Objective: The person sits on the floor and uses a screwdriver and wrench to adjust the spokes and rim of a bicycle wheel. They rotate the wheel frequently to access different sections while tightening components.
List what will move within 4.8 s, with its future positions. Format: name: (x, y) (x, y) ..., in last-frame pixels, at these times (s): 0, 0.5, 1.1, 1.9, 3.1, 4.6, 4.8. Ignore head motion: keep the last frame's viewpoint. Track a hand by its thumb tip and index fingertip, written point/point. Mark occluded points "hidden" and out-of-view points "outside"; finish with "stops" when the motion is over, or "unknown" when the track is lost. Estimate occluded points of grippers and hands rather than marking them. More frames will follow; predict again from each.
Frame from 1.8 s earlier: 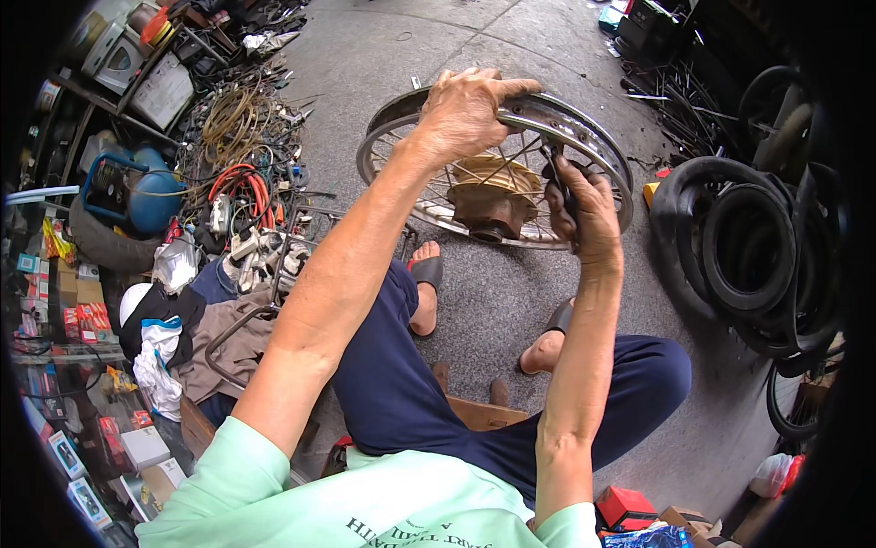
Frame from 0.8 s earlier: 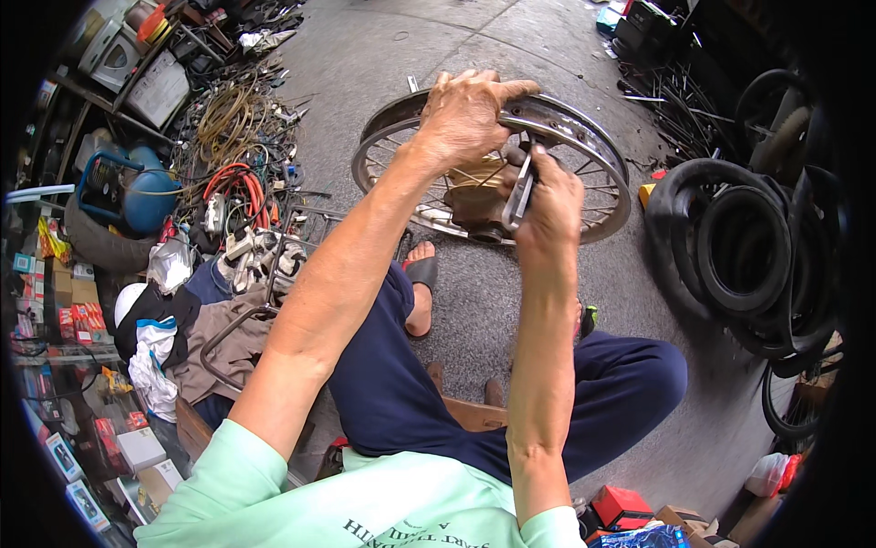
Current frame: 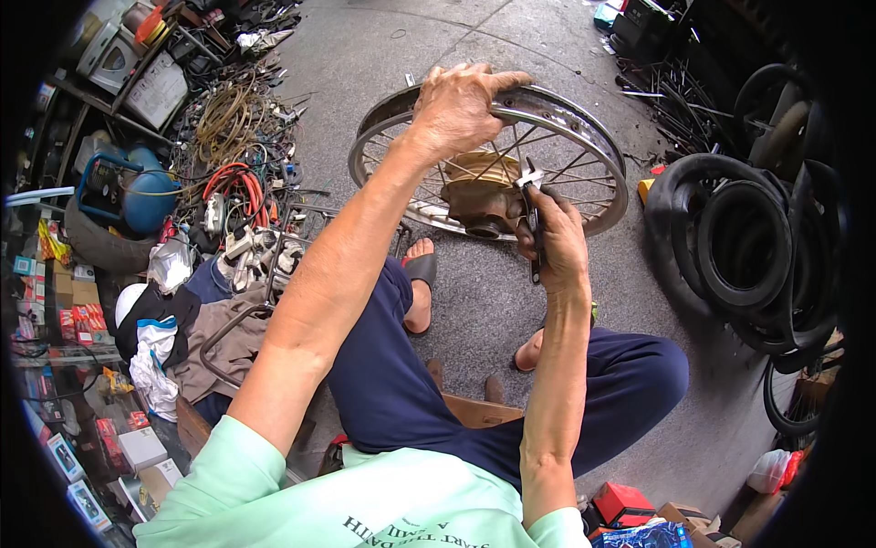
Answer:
spoked metal wheel: (486, 167) (486, 168) (484, 168) (495, 173) (467, 176) stops
adjustable wrench: (534, 216) (533, 206) (523, 185) (563, 189) (549, 185) (508, 188) (539, 191)
left hand: (513, 121)/(526, 83) (493, 114)/(527, 82) (515, 123)/(530, 84) (502, 135)/(529, 91) (509, 133)/(508, 95) (486, 135)/(495, 89) (480, 136)/(492, 87)
right hand: (535, 187)/(521, 193) (538, 163)/(525, 178) (536, 133)/(519, 139) (556, 164)/(555, 166) (545, 160)/(538, 161) (510, 150)/(504, 162) (532, 165)/(527, 170)

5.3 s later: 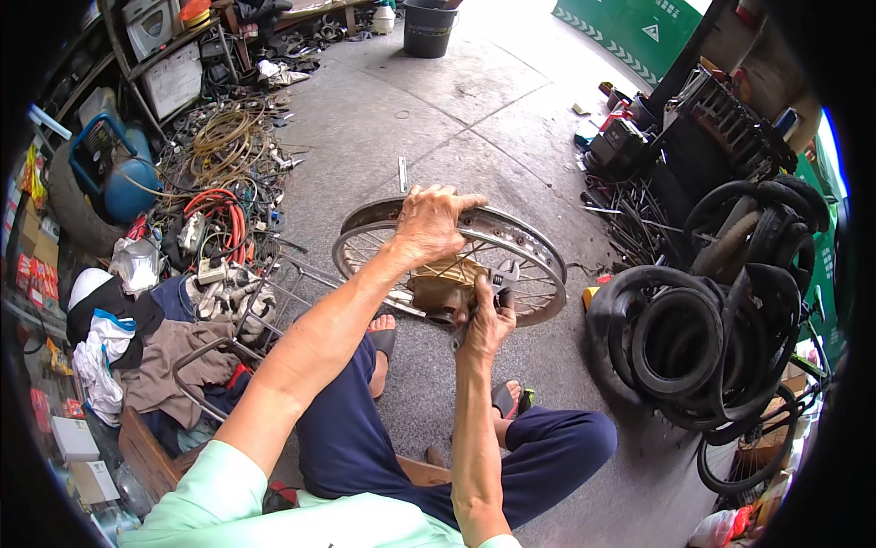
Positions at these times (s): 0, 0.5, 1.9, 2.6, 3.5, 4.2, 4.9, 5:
spoked metal wheel: (448, 271) (454, 270) (463, 269) (467, 280) (474, 270) (474, 272) (493, 296) (499, 304)
adjustable wrench: (482, 299) (509, 270) (534, 268) (539, 296) (519, 269) (520, 264) (560, 312) (568, 324)
left hand: (457, 233)/(481, 201) (473, 237)/(499, 208) (486, 233)/(514, 204) (484, 261)/(491, 231) (486, 228)/(513, 198) (480, 231)/(516, 201) (500, 275)/(533, 237) (509, 286)/(542, 249)
right hand: (485, 276)/(485, 281) (499, 253)/(500, 261) (517, 244)/(530, 238) (529, 276)/(532, 271) (511, 252)/(513, 251) (507, 247)/(513, 240) (543, 292)/(541, 290) (551, 303)/(553, 295)

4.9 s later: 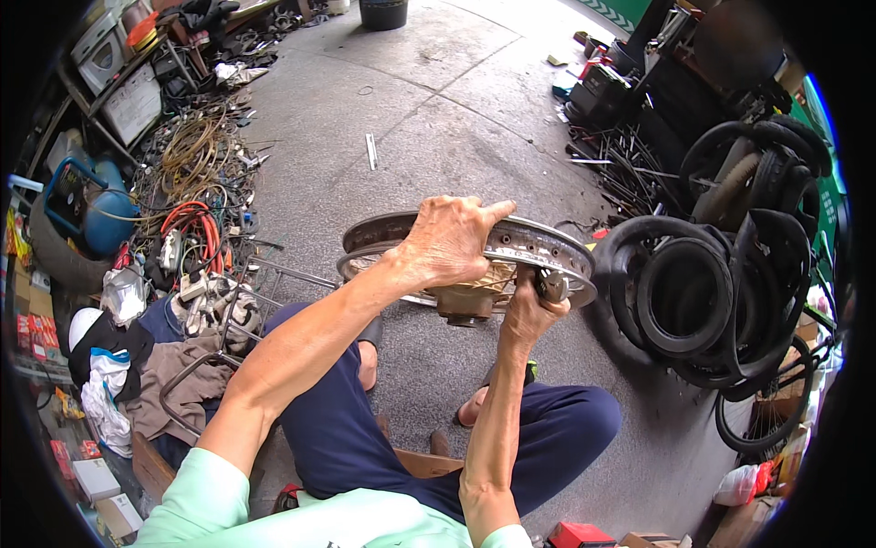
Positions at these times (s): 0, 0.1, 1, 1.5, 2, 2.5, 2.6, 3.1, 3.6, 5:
spoked metal wheel: (467, 274) (474, 283) (472, 256) (471, 257) (473, 261) stops
adjustable wrench: (547, 284) (558, 297) (531, 245) (493, 251) (489, 257) (496, 266) (498, 262) (494, 264) (484, 257) (492, 262)
left hand: (472, 250)/(505, 201) (482, 261)/(517, 213) (493, 194)/(499, 162) (485, 200)/(490, 163) (482, 207)/(491, 168) (484, 206)/(489, 167) (485, 207)/(489, 169) (483, 207)/(489, 170) (482, 207)/(491, 168) (476, 214)/(493, 175)
right hand: (526, 263)/(522, 261) (535, 274)/(537, 265) (523, 242)/(520, 243) (507, 216)/(492, 216) (515, 211)/(494, 221) (522, 225)/(491, 240) (519, 227)/(491, 243) (515, 228)/(487, 241) (509, 217)/(484, 227) (517, 230)/(487, 235)

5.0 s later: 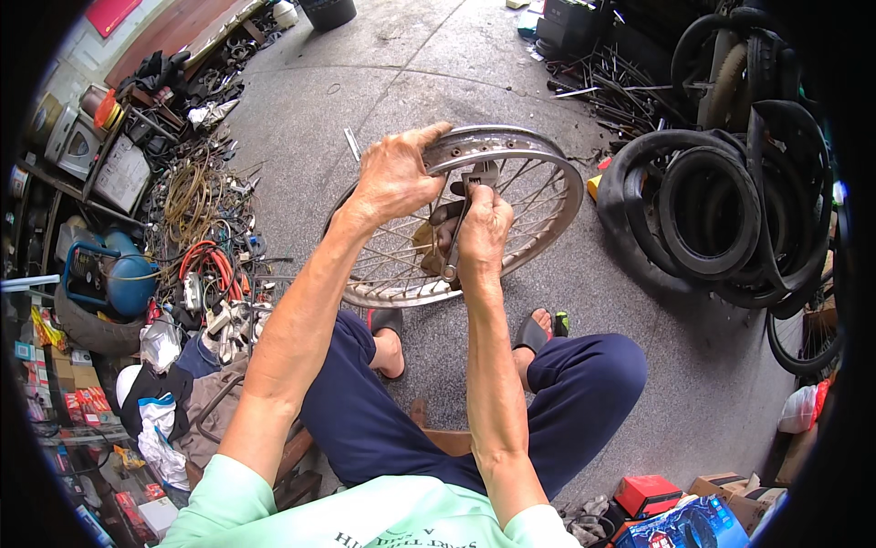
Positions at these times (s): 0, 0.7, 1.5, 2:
left hand: (435, 174)/(443, 130) (430, 176)/(443, 132) (466, 197)/(457, 149) (449, 200)/(458, 146)
right hand: (480, 178)/(453, 192) (475, 180)/(454, 191) (479, 189)/(463, 192) (485, 189)/(469, 200)

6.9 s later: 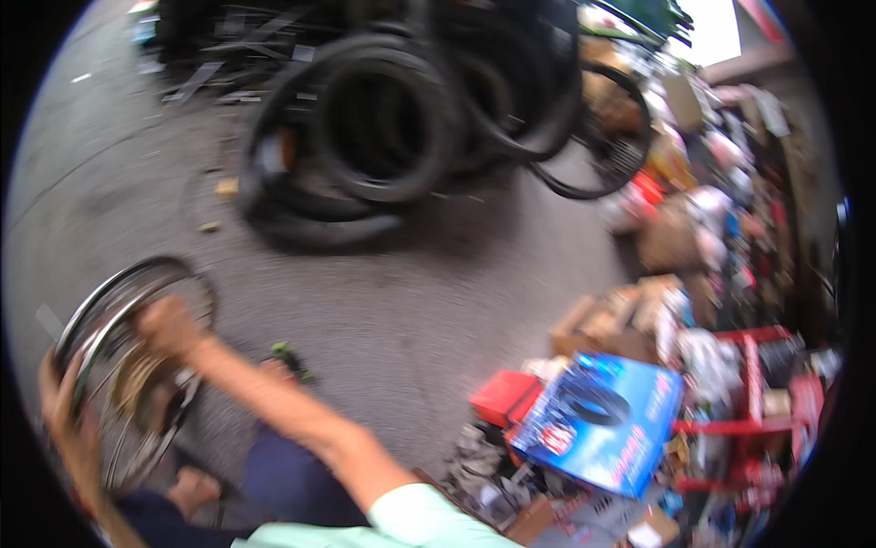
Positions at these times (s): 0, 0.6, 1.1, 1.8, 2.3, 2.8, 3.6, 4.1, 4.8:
spoked metal wheel: (134, 377) (114, 441) (109, 450) (120, 461) (116, 453) (116, 443) (116, 449) (117, 450) (121, 460)
adjustable wrench: hidden (139, 348) (126, 357) (141, 385) (134, 420) (111, 434) (108, 438) (112, 450) (127, 396)
left hand: (80, 403)/(72, 358) (92, 416)/(85, 382) (80, 426)/(71, 391) (96, 441)/(91, 415) (84, 432)/(76, 401) (78, 418)/(71, 391) (84, 422)/(73, 398) (87, 427)/(77, 400) (88, 444)/(78, 406)
right hand: (131, 332)/(137, 324) (116, 348)/(128, 334) (113, 362)/(132, 352) (134, 390)/(159, 389) (135, 433)/(177, 424) (122, 450)/(135, 455) (107, 451)/(113, 453) (110, 455)/(118, 466) (119, 396)/(131, 395)

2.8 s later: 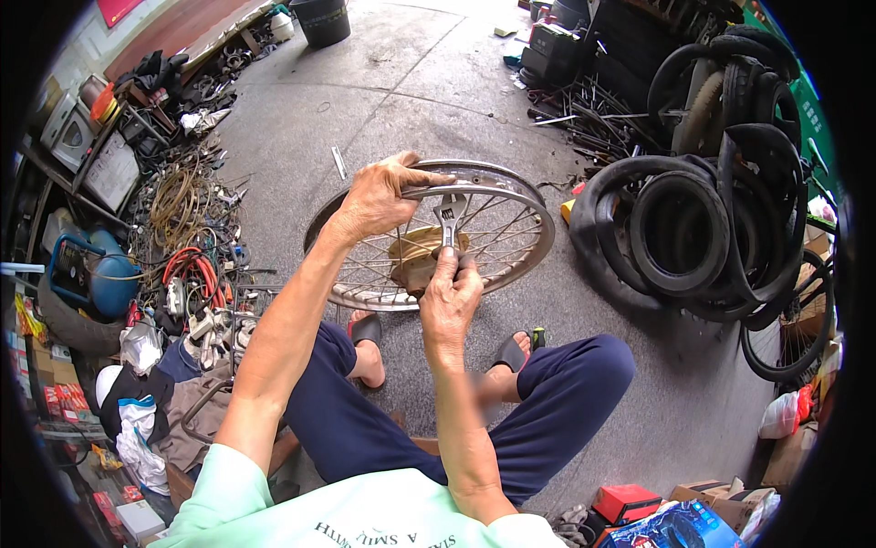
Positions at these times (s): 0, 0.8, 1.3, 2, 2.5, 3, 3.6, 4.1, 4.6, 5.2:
adjustable wrench: (449, 233) (431, 235) (441, 238) (505, 228) (499, 248) (485, 231) (511, 230) (451, 230) (419, 226) (458, 226)
left hand: (415, 200)/(453, 180) (423, 206)/(455, 183) (421, 211)/(458, 188) (410, 215)/(460, 189) (416, 230)/(465, 206) (404, 209)/(446, 188) (406, 202)/(446, 178) (404, 197)/(441, 172) (410, 200)/(446, 176) (410, 196)/(448, 176)
right hand: (446, 248)/(438, 266) (418, 238)/(408, 247) (431, 238)/(421, 251) (503, 221)/(503, 232) (504, 249)/(499, 255) (490, 235)/(488, 252) (524, 238)/(518, 252) (451, 242)/(438, 252) (408, 232)/(404, 239) (455, 229)/(444, 240)

